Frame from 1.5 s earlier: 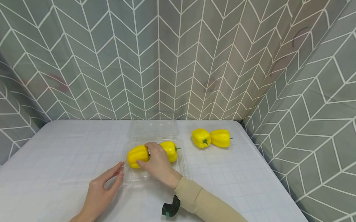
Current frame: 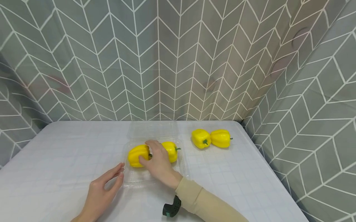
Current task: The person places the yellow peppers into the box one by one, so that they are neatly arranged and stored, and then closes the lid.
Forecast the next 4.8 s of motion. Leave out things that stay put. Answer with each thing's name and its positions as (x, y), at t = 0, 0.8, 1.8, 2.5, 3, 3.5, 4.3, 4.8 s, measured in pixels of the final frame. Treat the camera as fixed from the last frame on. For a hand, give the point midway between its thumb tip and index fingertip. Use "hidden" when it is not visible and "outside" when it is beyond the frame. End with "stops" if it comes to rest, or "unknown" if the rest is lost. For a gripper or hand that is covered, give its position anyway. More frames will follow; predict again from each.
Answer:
right hand: (139, 151) (142, 148) (156, 149) (167, 145) (174, 145) (180, 145) (192, 137) (200, 134)

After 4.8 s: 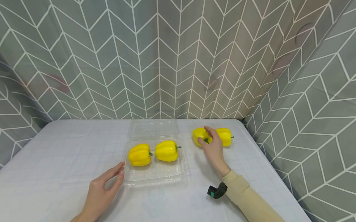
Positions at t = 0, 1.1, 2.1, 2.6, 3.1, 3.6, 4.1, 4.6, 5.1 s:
yellow bell pepper: (202, 138) (202, 137) (202, 137) (202, 137) (202, 137) (201, 136) (197, 135) stops

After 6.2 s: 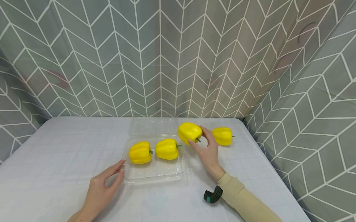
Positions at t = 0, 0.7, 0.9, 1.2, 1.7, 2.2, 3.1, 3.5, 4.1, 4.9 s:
yellow bell pepper: (190, 134) (185, 134) (184, 135) (180, 137) (176, 139) (172, 142) (158, 155) (150, 160) (141, 164) (142, 164)
right hand: (193, 134) (189, 135) (188, 136) (186, 137) (181, 140) (177, 143) (162, 154) (155, 159) (146, 162) (145, 163)

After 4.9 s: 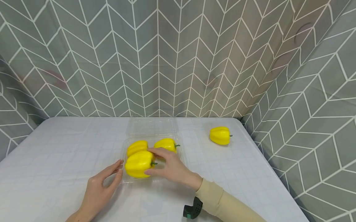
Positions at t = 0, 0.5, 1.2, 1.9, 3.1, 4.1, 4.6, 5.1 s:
right hand: (143, 162) (144, 160) (144, 163) (143, 166) (145, 164) (152, 157) (162, 154) (172, 150)

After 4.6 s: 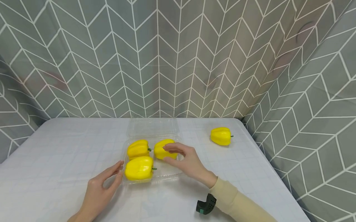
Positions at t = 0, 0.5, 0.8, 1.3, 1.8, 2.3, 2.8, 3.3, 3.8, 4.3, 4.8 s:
right hand: (162, 155) (173, 151) (179, 148) (185, 145) (192, 140) (199, 135) (206, 132) (212, 129) (217, 128) (223, 128) (224, 130)

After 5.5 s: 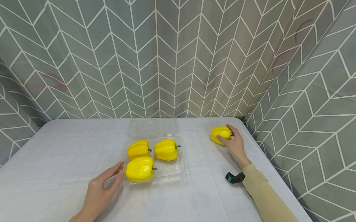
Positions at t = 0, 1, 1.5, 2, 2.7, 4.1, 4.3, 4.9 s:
yellow bell pepper: (221, 136) (221, 136) (221, 135) (221, 135) (217, 134) (210, 135) (209, 135) (204, 136)
right hand: (223, 131) (223, 131) (223, 131) (223, 131) (218, 130) (210, 130) (209, 130) (206, 131)

